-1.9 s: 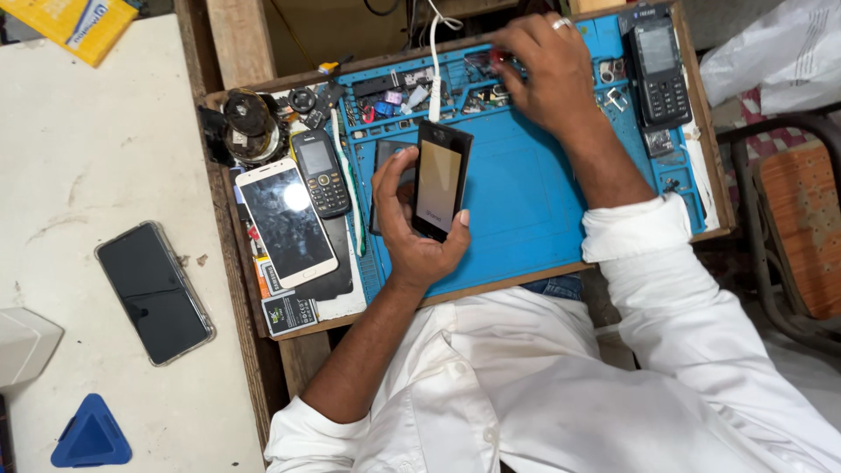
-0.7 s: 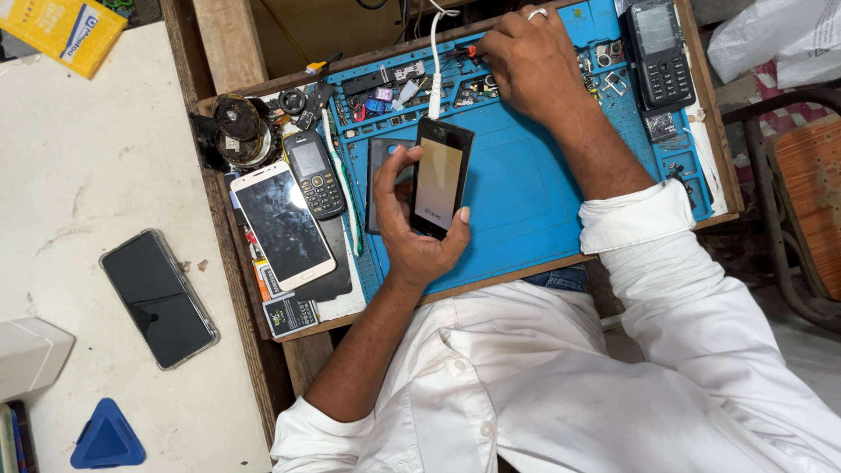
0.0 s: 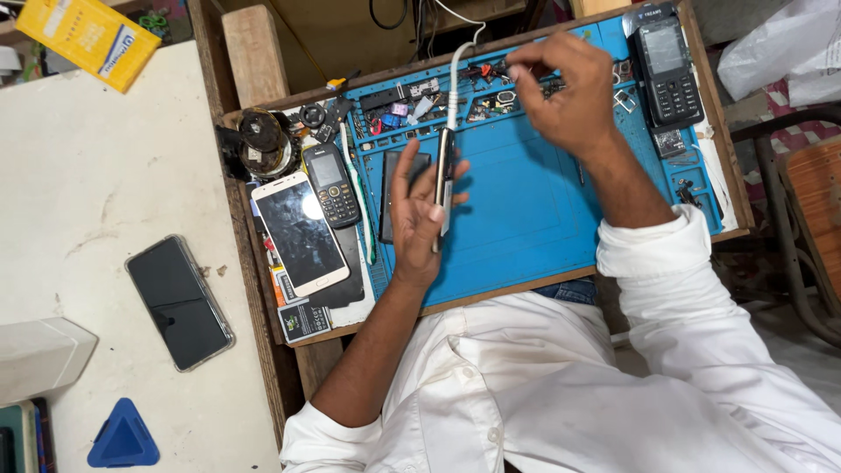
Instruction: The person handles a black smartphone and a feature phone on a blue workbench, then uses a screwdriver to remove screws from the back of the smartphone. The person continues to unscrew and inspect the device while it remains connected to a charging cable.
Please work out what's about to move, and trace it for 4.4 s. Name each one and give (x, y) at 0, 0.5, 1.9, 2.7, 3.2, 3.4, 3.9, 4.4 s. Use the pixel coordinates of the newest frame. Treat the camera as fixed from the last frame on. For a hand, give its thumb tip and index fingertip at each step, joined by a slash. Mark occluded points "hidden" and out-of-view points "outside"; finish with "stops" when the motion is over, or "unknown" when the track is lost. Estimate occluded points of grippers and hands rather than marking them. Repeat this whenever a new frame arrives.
black smartphone: (443, 184) (437, 194) (441, 211) stops
white-labelled phone battery: hidden (441, 210) (447, 228) (445, 227) (450, 224) (446, 225) (444, 235) (445, 227)
white charging cable: (455, 75) (441, 80) (433, 121) (429, 133) (440, 133) stops
left hand: (447, 207)/(412, 142) (430, 196)/(443, 152) (402, 188)/(437, 155) (398, 193)/(446, 173) (393, 188)/(458, 185) (384, 188)/(450, 181) (376, 192)/(445, 176) (381, 195)/(449, 176)
right hand: (518, 68)/(516, 61) (485, 173)/(487, 165) (463, 242)/(471, 218) (454, 251)/(471, 255) (459, 254)/(462, 211) (453, 258)/(457, 217) (449, 264)/(450, 226) (450, 260)/(452, 222)

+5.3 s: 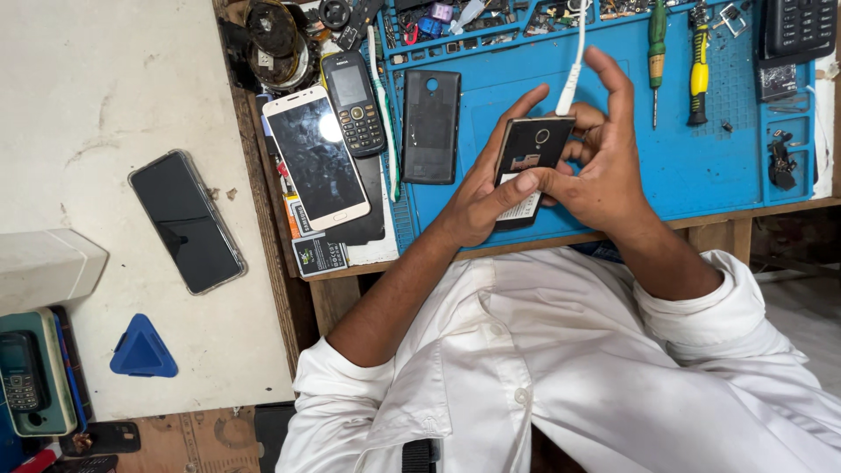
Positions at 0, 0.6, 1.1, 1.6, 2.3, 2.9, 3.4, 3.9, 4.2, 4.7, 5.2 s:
black smartphone: (528, 168) (538, 159) (538, 161) (537, 164) (521, 161) (528, 150) (529, 148) (531, 148) (526, 149) (518, 160) (520, 155)
white-labelled phone battery: (519, 196) (527, 187) (527, 187) (528, 188) (519, 186) (524, 171) (526, 171) (528, 171) (521, 169) (517, 183) (521, 182)
white charging cable: (578, 63) (590, 54) (593, 50) (591, 42) (558, 32) (558, 31) (559, 33) (563, 33) (563, 32) (556, 41) (559, 42)
left hand: (533, 179)/(539, 88) (552, 174)/(538, 84) (554, 175)/(539, 88) (557, 177)/(541, 85) (543, 159)/(541, 98) (539, 181)/(542, 96) (548, 177)/(547, 116) (539, 179)/(549, 123) (539, 170)/(550, 128) (533, 143)/(550, 136) (541, 154)/(546, 140)
right hand: (520, 176)/(587, 65) (530, 157)/(546, 120) (530, 157)/(553, 129) (527, 162)/(555, 128) (540, 140)/(548, 137) (543, 140)/(545, 136) (557, 132)/(549, 135) (556, 138)/(545, 136) (559, 134)/(546, 139) stops

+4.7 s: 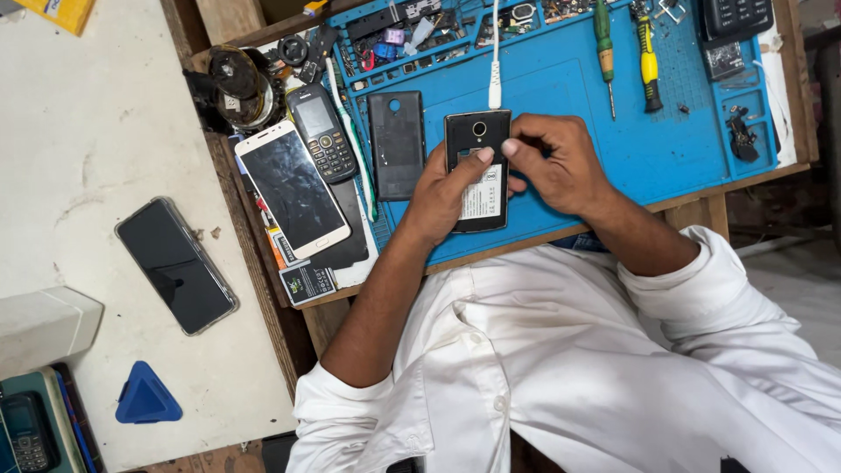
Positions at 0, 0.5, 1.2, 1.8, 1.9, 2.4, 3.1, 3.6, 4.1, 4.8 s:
black smartphone: (478, 171) (479, 166) (481, 165) (478, 166) (480, 164) (477, 162) (479, 170) (483, 173) (487, 181) (493, 181)
white-labelled phone battery: (481, 192) (484, 191) (485, 189) (483, 192) (484, 191) (482, 190) (483, 197) (486, 197) (491, 200) (497, 201)
left hand: (488, 153)/(506, 144) (498, 162)/(503, 149) (495, 147)/(493, 115) (503, 153)/(499, 120) (504, 155)/(502, 123) (504, 154)/(509, 139) (502, 156)/(496, 120) (506, 171)/(487, 115) (502, 168)/(470, 100) (504, 167)/(474, 98)
right hand: (511, 144)/(510, 155) (511, 147)/(505, 152) (502, 151)/(499, 148) (499, 156)/(499, 146) (500, 154)/(499, 146) (500, 145)/(501, 149) (560, 82)/(573, 64) outside outside outside

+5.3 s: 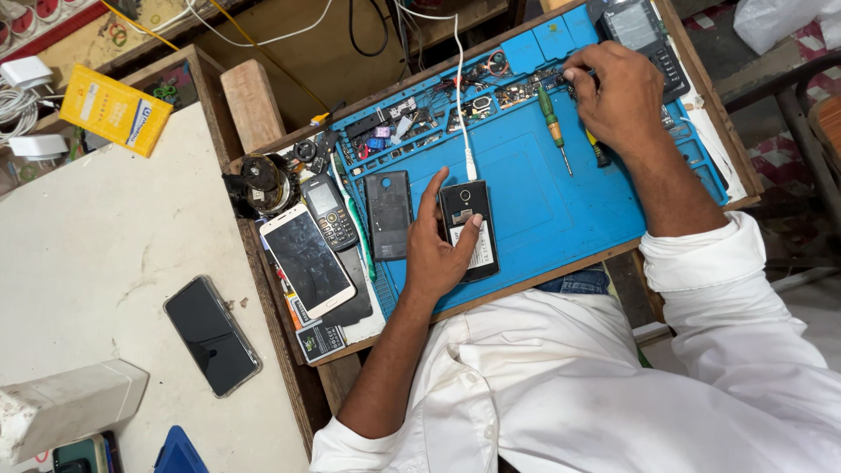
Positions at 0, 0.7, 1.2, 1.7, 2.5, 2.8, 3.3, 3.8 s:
green-handled screwdriver: (553, 127) (553, 127) (553, 127) (553, 127) (553, 127) (553, 127) (554, 123) (536, 145)
left hand: (477, 218)/(445, 168) (478, 221)/(447, 171) (475, 219)/(443, 171) (476, 214)/(470, 201) (474, 213)/(476, 208) stops
right hand: (572, 72)/(571, 72) (584, 64)/(581, 62) (562, 89)/(559, 82) (489, 199)/(483, 195) (474, 214)/(474, 206) (501, 182)/(504, 168) (553, 142)/(558, 114) (542, 146)/(588, 87)

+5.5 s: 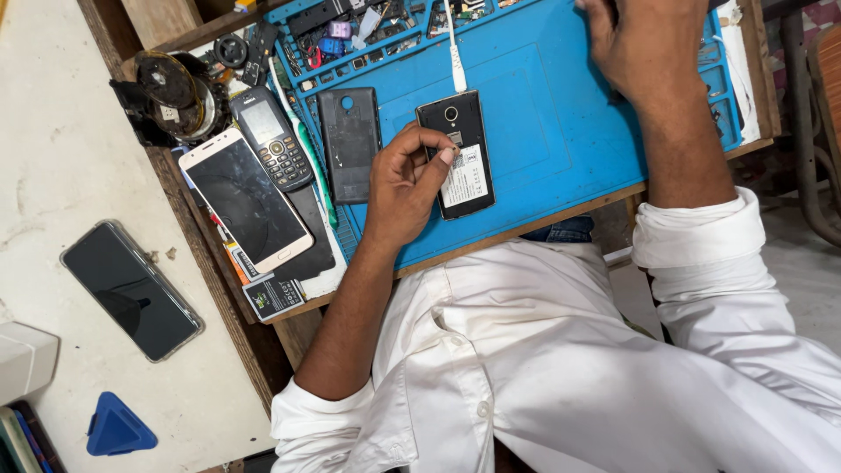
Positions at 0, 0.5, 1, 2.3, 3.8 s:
yellow and black screwdriver: (593, 62) (593, 62) (593, 62) (593, 62) (468, 156)

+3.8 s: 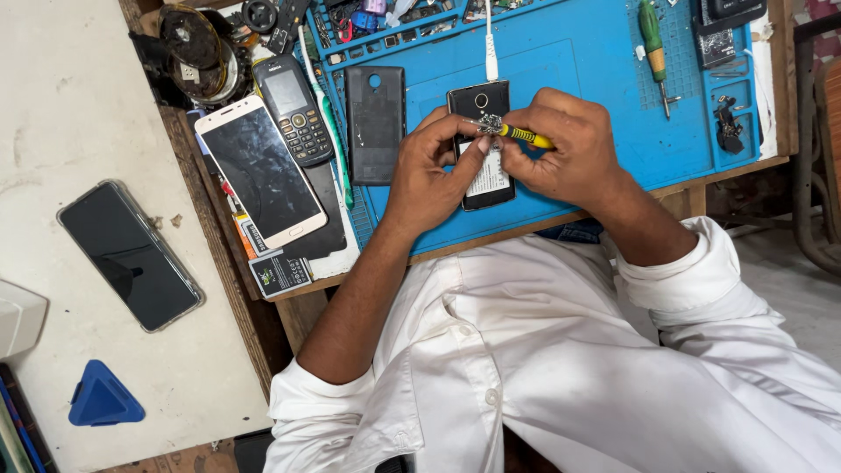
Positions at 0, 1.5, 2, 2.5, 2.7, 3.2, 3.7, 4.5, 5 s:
yellow and black screwdriver: (528, 137) (518, 141) (562, 111) (597, 69) (608, 58) (608, 104) (590, 124) stops
right hand: (503, 140)/(508, 120) (500, 146)/(504, 128) (546, 113)/(550, 117) (603, 76)/(586, 56) (609, 61)/(639, 27) (597, 120)/(612, 89) (565, 130)/(585, 109) stops

